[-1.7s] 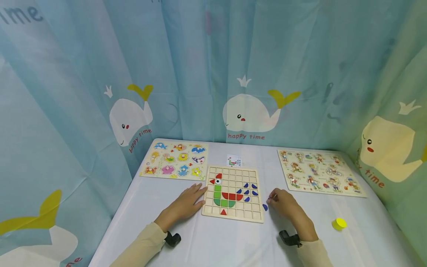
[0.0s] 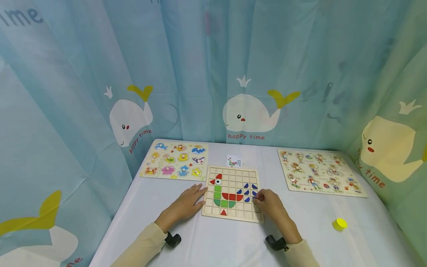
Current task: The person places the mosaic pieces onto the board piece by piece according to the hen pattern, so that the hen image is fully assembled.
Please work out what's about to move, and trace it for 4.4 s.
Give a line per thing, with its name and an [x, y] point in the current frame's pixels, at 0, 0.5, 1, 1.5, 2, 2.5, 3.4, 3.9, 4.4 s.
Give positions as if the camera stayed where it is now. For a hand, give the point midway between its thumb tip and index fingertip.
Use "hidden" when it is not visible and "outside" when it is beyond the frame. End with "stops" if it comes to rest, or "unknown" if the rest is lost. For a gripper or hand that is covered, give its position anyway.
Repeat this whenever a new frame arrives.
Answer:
blue semicircle mosaic piece: hidden hidden hidden [265, 206] [265, 206] [267, 202] [257, 204] [255, 208] hidden
right hand: [264, 201] [265, 202] [265, 203] [274, 207] [274, 208] [277, 205] [265, 208] [265, 210] unknown

